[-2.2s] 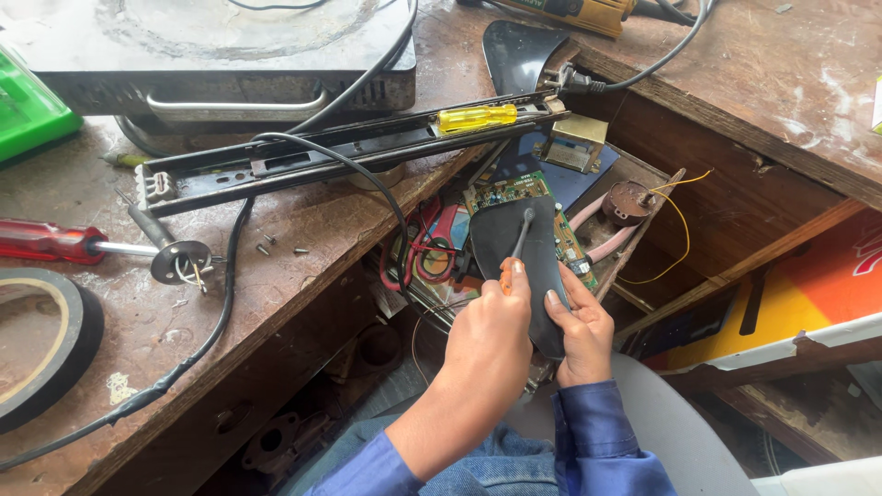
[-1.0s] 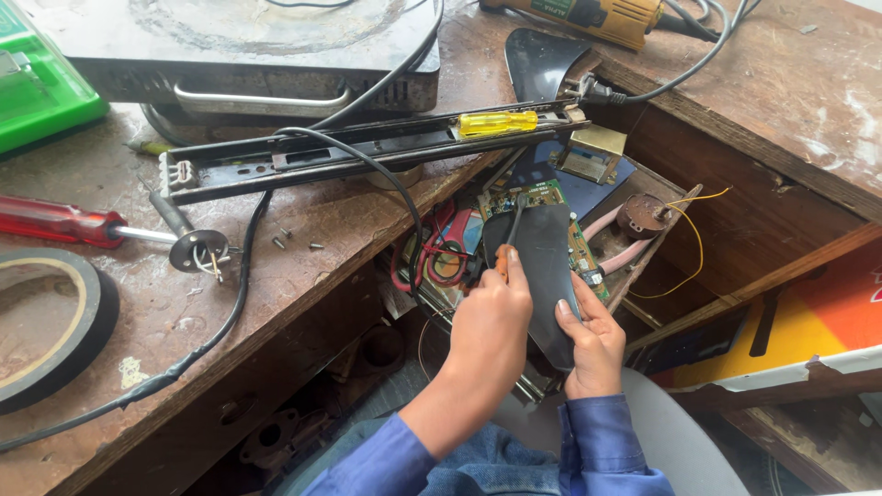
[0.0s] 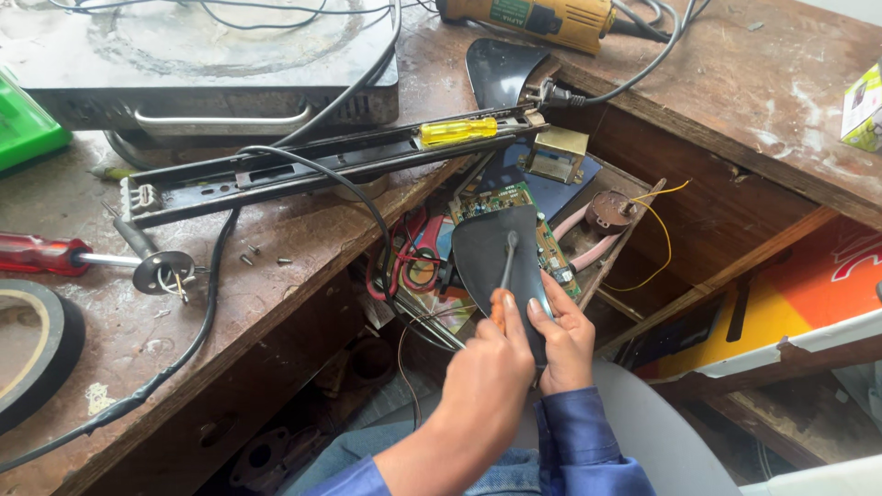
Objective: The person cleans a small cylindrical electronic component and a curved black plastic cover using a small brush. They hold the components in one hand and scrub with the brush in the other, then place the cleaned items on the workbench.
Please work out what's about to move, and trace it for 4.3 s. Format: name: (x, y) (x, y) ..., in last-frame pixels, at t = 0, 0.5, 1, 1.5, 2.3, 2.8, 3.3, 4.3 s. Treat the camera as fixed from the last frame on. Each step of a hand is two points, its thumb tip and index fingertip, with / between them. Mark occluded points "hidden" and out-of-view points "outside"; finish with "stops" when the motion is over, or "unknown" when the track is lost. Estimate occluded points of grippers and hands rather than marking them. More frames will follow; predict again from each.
small orange-handled brush: (503, 287) (485, 279) (461, 270) (488, 291) (492, 301) (463, 290) (472, 300) (447, 279)
left hand: (496, 355)/(494, 286) (472, 370)/(478, 287) (449, 338)/(460, 277) (454, 336)/(482, 295) (462, 340)/(486, 307) (446, 333)/(463, 297) (455, 339)/(472, 304) (444, 332)/(448, 287)

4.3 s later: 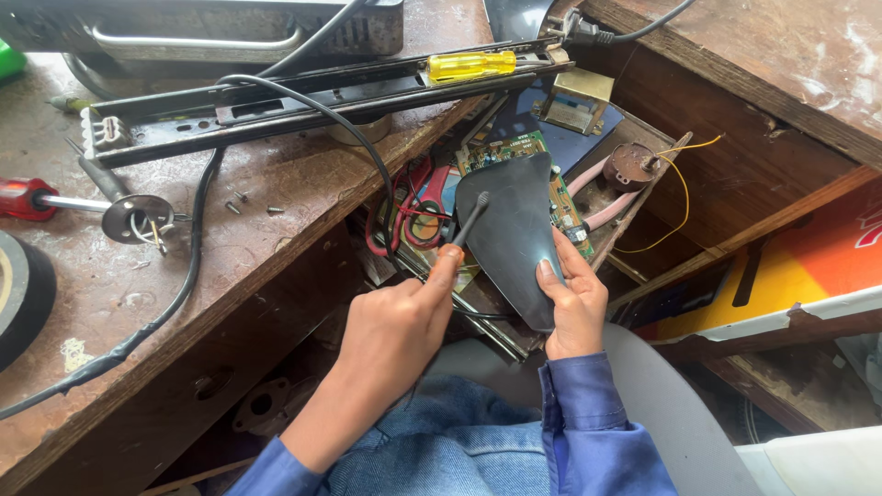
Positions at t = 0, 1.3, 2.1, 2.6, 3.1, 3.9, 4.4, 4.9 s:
small orange-handled brush: (458, 241) (484, 262) (481, 270) (473, 267) (460, 265) (471, 262) (492, 283) (441, 248)
left hand: (452, 297)/(458, 250) (469, 317)/(490, 299) (456, 314)/(483, 316) (443, 291)/(460, 267) (430, 276)/(445, 256) (448, 304)/(458, 264) (464, 312)/(473, 276) (420, 284)/(433, 247)

